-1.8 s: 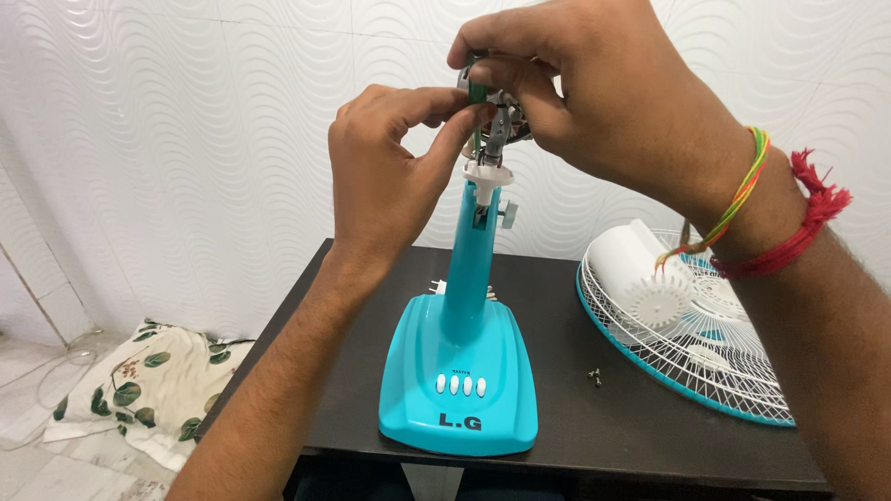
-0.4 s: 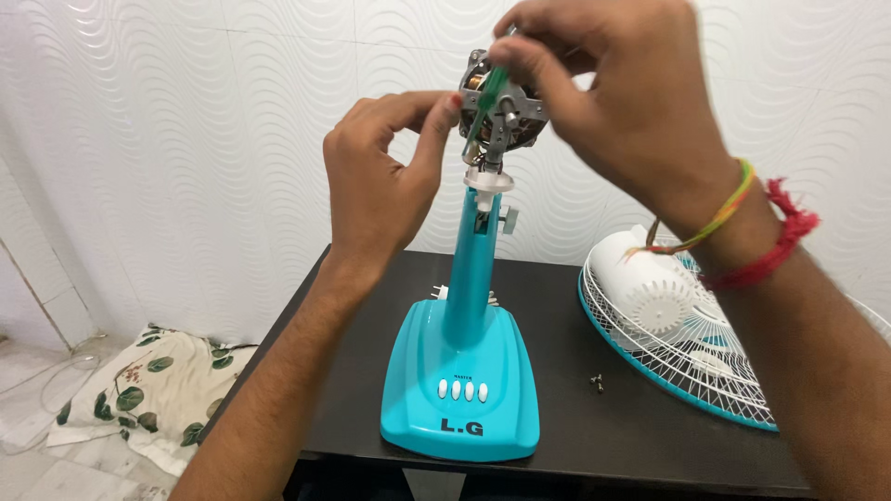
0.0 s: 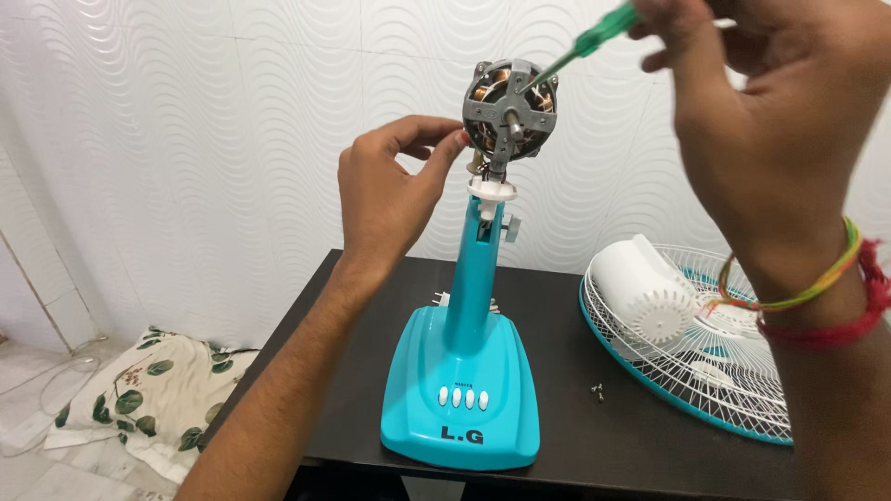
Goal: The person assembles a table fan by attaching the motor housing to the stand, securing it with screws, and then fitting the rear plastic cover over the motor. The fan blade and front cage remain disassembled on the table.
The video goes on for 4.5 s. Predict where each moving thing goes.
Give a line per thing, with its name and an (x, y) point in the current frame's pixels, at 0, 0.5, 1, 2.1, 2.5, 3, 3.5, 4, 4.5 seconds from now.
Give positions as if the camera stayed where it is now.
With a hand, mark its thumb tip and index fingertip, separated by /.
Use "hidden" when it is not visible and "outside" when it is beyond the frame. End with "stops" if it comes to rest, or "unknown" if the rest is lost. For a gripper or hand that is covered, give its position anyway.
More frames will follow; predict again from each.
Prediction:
green-handled screwdriver: (585, 45) (692, 148) (589, 318) (576, 336) (560, 356) (565, 356) (565, 365) stops
left hand: (462, 136)/(462, 133) (466, 153)/(465, 149) (465, 153)/(463, 148) (571, 361)/(588, 332) (555, 383)/(565, 357) (560, 374)/(556, 371) (595, 354)/(592, 331) (632, 291)/(610, 261) (633, 306)/(628, 284)
right hand: (681, 49)/(673, 29) (737, 160)/(748, 128) (598, 336)/(602, 309) (577, 362)/(583, 344) (564, 373)/(568, 357) (560, 379)/(563, 370) (599, 354)/(602, 346) (694, 279)/(742, 283) (642, 296)/(728, 266)

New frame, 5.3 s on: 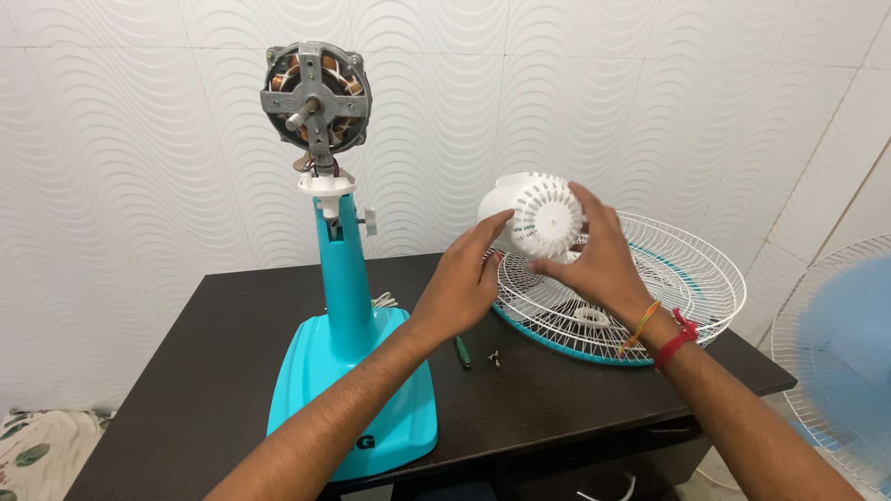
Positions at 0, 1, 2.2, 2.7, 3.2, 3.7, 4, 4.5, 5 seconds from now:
white plastic motor cover: (532, 217) (587, 153) (477, 13) outside outside (339, 14) (326, 11) (326, 20) (326, 28)
left hand: (497, 257)/(511, 209) (537, 274)/(554, 150) outside outside outside (260, 1)/outside (250, 4)/outside (254, 22)/outside (259, 32)/(271, 7)
right hand: (525, 272)/(574, 185) (677, 63)/(578, 76) (629, 58)/outside outside outside (405, 18)/(409, 28) (389, 14)/(382, 16) (388, 17)/(368, 25) (383, 16)/(369, 35)

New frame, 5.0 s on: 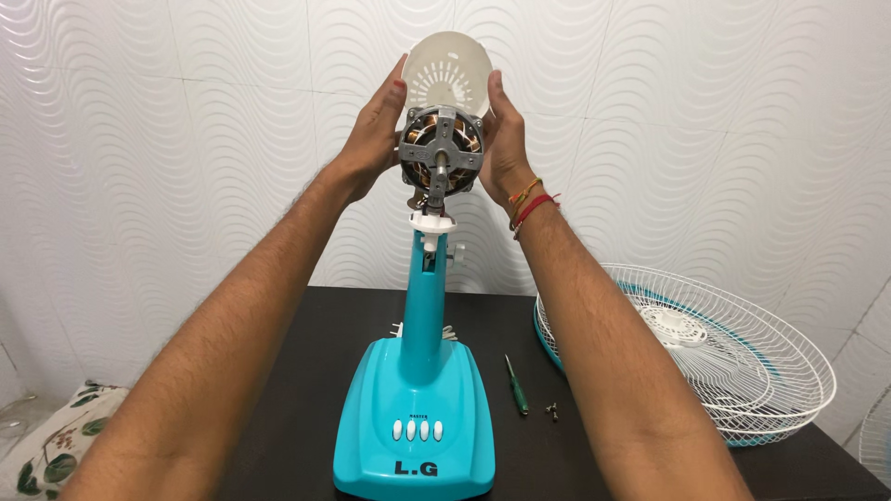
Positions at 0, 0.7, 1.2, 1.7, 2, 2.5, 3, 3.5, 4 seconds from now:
white plastic motor cover: (447, 79) (439, 92) (433, 92) (430, 110) (435, 117) (435, 140) (438, 149) stops
left hand: (396, 81)/(403, 59) (386, 103)/(396, 74) (381, 104)/(389, 72) (380, 125)/(387, 94) (382, 137)/(390, 101) (377, 146)/(389, 109) (374, 159)/(389, 119) (381, 164)/(391, 121) (382, 171)/(390, 131)
right hand: (501, 74)/(478, 86) (495, 105)/(485, 89) (489, 100)/(479, 83) (480, 127)/(471, 99) (490, 127)/(473, 106) (491, 141)/(472, 121) (492, 154)/(484, 128) (492, 166)/(488, 141) (469, 191)/(497, 139)

